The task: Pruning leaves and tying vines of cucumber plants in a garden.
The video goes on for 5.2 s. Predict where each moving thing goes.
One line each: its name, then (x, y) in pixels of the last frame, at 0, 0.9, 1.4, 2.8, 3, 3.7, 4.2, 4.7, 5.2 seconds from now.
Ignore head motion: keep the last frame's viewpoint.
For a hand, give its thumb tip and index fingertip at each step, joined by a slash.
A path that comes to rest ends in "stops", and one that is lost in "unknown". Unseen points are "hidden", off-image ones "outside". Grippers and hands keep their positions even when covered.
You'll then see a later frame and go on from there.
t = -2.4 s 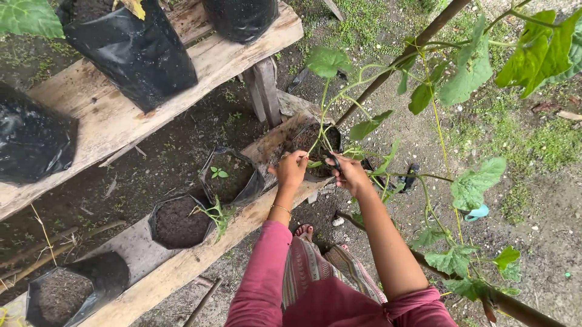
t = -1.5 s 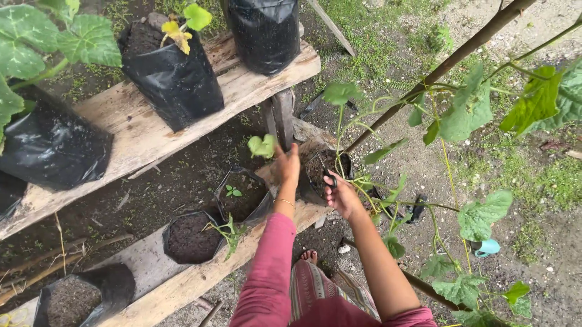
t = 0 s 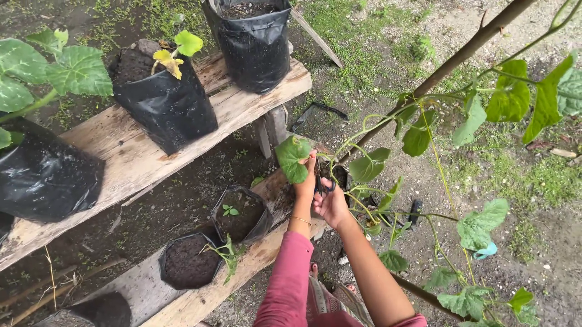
black-handled scissors: (324, 183) (331, 182) (371, 192) (356, 170) (354, 168) (350, 164) (354, 166) (383, 154) (416, 141)
round green cucumber leaf: (294, 157) (271, 163) (282, 165) (282, 165) (282, 165) (282, 165) hidden hidden hidden
dark green cucumber leaf: (368, 165) (368, 165) (368, 165) (405, 178) (383, 169) (318, 144) hidden hidden hidden
large green cucumber leaf: (470, 120) (470, 120) (470, 120) (470, 120) (470, 120) (470, 120) (470, 120) (469, 118) (392, 121)
left hand: (313, 154)/(316, 153) (294, 150)/(297, 150) (355, 158)/(355, 162) (367, 177)/(370, 161) (357, 172)/(355, 158) (283, 146)/(287, 141) (333, 143)/(332, 138) (441, 125)/(430, 105) (369, 128)/(367, 130)
right hand: (325, 178)/(318, 190) (330, 181)/(321, 177) (379, 190)/(367, 180) (364, 161)/(350, 163) (360, 160)/(347, 161) (352, 159)/(339, 158) (359, 160)/(351, 156) (401, 165)/(394, 161) (425, 143)/(403, 135)

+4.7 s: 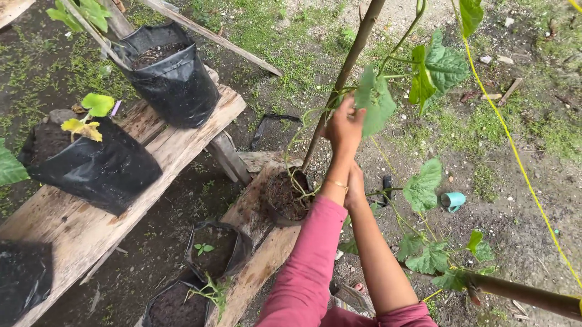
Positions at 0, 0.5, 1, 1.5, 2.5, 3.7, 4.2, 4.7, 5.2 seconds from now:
black-handled scissors: (325, 152) (348, 132) (335, 135) (294, 203) (329, 193) (314, 185) (309, 185) (338, 208) (339, 214)
large green cucumber leaf: (376, 101) (319, 122) (305, 133) (272, 197) hidden hidden hidden hidden hidden
cucumber leaf with yellow spot: (352, 187) (352, 187) (352, 187) (352, 187) (352, 187) (314, 134) (310, 138) (305, 202) (327, 234)
left hand: (364, 111)/(350, 96) (307, 131)/(307, 133) (291, 137)/(292, 137) (259, 198)/(262, 202) (319, 175)/(323, 169) (306, 149)/(304, 146) (306, 153)/(302, 149) (314, 215)/(313, 212) (334, 209)/(333, 207)
right hand: (347, 156)/(340, 154) (356, 131)/(336, 129) (335, 133)/(325, 133) (294, 198)/(288, 199) (327, 188)/(325, 193) (308, 190)/(321, 183) (305, 187)/(312, 182) (340, 204)/(331, 204) (341, 211)/(334, 214)

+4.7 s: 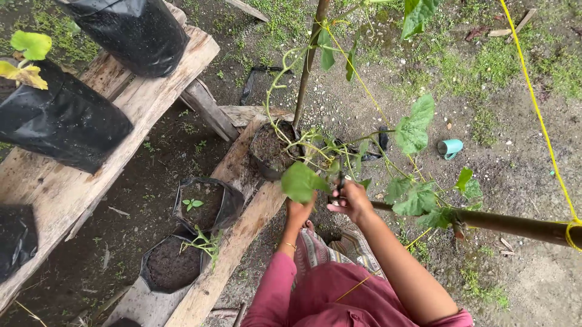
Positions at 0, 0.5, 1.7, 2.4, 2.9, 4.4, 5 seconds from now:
black-handled scissors: (339, 185) (341, 192) (319, 172) (313, 170) (337, 179) (308, 181) (314, 167)
cucumber leaf with yellow spot: (303, 182) (328, 214) hidden hidden hidden hidden hidden
left hand: (314, 192)/(312, 188) (335, 183)/(334, 180) (314, 172)/(320, 163) (341, 180)/(340, 165) (337, 172)/(344, 166) (290, 178)/(289, 168) (286, 172)/(293, 158)
right hand: (341, 181)/(332, 180) (342, 190)/(335, 192) (321, 164)/(311, 172) (315, 166)/(308, 168) (339, 168)/(330, 178) (306, 173)/(297, 182) (319, 158)/(303, 167)

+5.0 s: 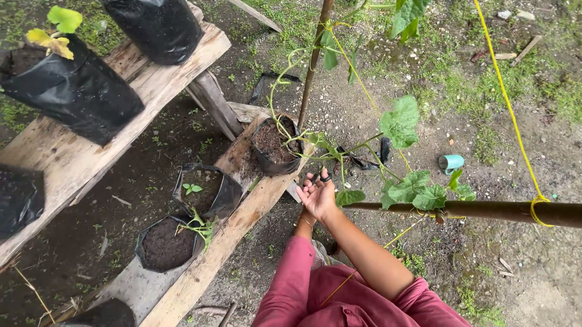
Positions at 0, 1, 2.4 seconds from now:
black-handled scissors: (319, 176) (322, 171) (292, 186)
left hand: (291, 179)/(299, 166) (313, 173)/(316, 166) (293, 180)/(294, 178)
right hand: (324, 167)/(309, 175) (326, 165)/(310, 169) (294, 177)/(288, 185)

